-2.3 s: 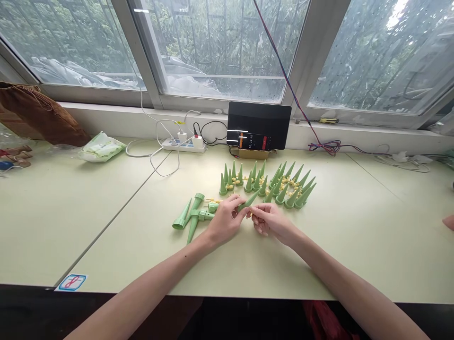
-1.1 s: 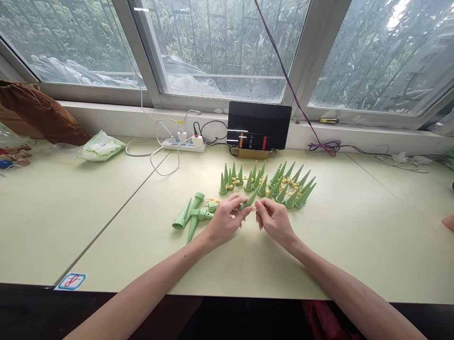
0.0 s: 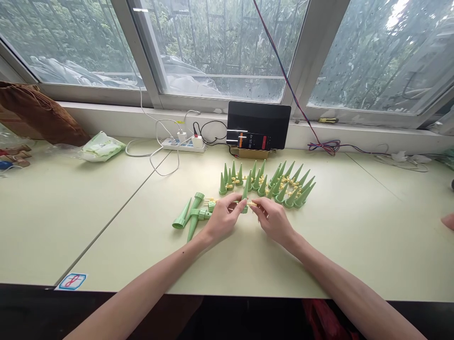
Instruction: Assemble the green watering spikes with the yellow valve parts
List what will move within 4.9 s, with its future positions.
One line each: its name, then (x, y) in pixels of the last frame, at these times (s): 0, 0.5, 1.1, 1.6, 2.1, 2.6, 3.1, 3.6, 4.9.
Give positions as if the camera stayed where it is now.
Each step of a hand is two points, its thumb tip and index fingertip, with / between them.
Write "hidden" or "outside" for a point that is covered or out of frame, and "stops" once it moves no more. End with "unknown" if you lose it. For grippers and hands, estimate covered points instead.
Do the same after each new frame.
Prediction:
left hand: (249, 200)/(247, 208) (249, 205)/(251, 207) (247, 199)/(244, 207) (249, 204)/(250, 209) (250, 204)/(251, 208) (248, 200)/(245, 208) (249, 201)/(250, 197) stops
right hand: (253, 206)/(249, 207) (252, 203)/(254, 217) (252, 205)/(249, 207) (253, 204)/(256, 214) (254, 200)/(257, 214) (252, 205)/(248, 206) (255, 203)/(252, 207) (255, 205)/(254, 212) (253, 206)/(251, 211)

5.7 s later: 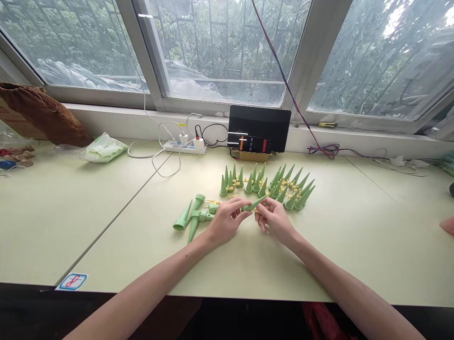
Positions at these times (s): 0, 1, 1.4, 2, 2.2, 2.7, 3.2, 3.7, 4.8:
green watering spike: (253, 205) (248, 197) (250, 201) (250, 199) (248, 196) (250, 198) (251, 199) (253, 203) (250, 199)
left hand: (251, 212)/(255, 205) (249, 204)/(251, 199) (250, 206)/(252, 199) (250, 206)/(251, 202) (248, 202)/(248, 202) (249, 204)/(251, 202) (251, 209)/(251, 199) (251, 212)/(253, 203) (250, 209)/(250, 201)
right hand: (255, 203)/(257, 209) (252, 207)/(250, 210) (251, 206)/(254, 219) (252, 203)/(253, 216) (251, 206)/(250, 209) (254, 205)/(254, 212) (255, 204)/(256, 212) (254, 207)/(259, 216) (253, 205)/(257, 218)

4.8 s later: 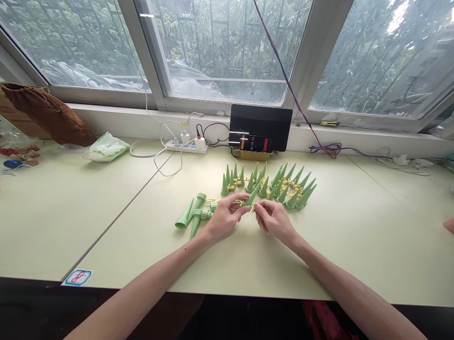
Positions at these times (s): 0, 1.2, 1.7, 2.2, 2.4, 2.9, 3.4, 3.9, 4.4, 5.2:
left hand: (251, 207)/(250, 199) (254, 207)/(254, 201) (255, 210)/(254, 201) (252, 204)/(253, 197) (254, 205)/(254, 200) (254, 207)/(249, 215) (254, 210)/(248, 220) stops
right hand: (254, 203)/(258, 217) (257, 204)/(258, 212) (258, 199)/(264, 213) (254, 206)/(258, 211) (254, 207)/(258, 213) (253, 211)/(259, 219) stops

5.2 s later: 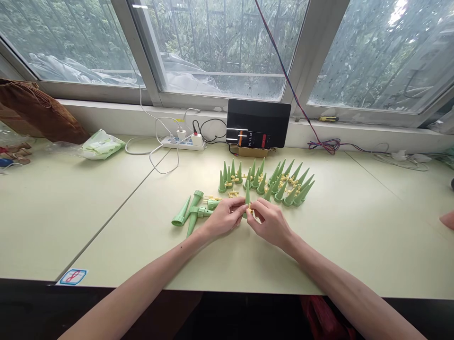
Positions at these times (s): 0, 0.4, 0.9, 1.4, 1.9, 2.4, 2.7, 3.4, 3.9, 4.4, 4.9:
green watering spike: (248, 199) (246, 205) (243, 209) (242, 214) stops
yellow valve body: (250, 211) (252, 214) (248, 221) (248, 215) stops
small yellow valve cap: hidden hidden hidden hidden hidden hidden hidden hidden hidden (230, 195) (246, 200)
left hand: (252, 206)/(243, 215) (249, 210)/(249, 200) (248, 207)/(246, 206) (246, 204)/(245, 203) (235, 199)/(233, 200) (232, 197)/(232, 199) (229, 196)/(230, 203) (228, 198)/(229, 202) (226, 197)/(227, 202) (229, 193)/(231, 198) (244, 202)/(245, 206)
right hand: (251, 211)/(253, 218) (260, 199)/(261, 211) (253, 204)/(257, 214) (250, 208)/(243, 206) (253, 207)/(241, 202) (247, 210)/(242, 202) (248, 211)/(241, 204) (249, 211)/(240, 204) (249, 209)/(240, 205) (249, 206)/(243, 202) (248, 207)/(244, 203)

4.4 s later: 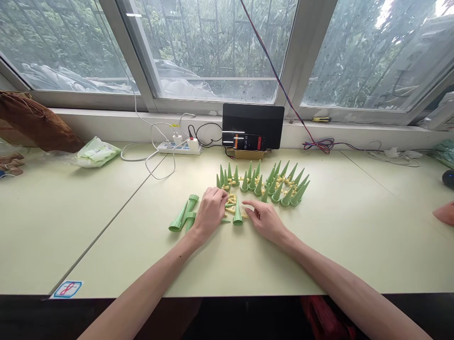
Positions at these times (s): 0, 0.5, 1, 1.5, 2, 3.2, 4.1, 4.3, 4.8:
green watering spike: (238, 214) (238, 214) (238, 214) (239, 210) (239, 207) (236, 201) stops
yellow valve body: (245, 217) (245, 217) (245, 217) (247, 220) (247, 213) (244, 206) stops
small yellow valve cap: (228, 198) (243, 203) (252, 195) (251, 198) (252, 197) (250, 204) (247, 204) stops
left hand: (227, 196)/(229, 202) (242, 204)/(243, 208) (243, 210)/(243, 214) (245, 214)/(245, 217) (246, 213)/(247, 209) (243, 209)/(245, 200) stops
right hand: (247, 208)/(241, 205) (246, 209)/(242, 206) (253, 199)/(249, 198) (253, 200)/(250, 198) (253, 199)/(251, 200) (251, 201)/(248, 205) (246, 205)/(245, 205) (247, 205)/(245, 206) (247, 205)/(247, 211)

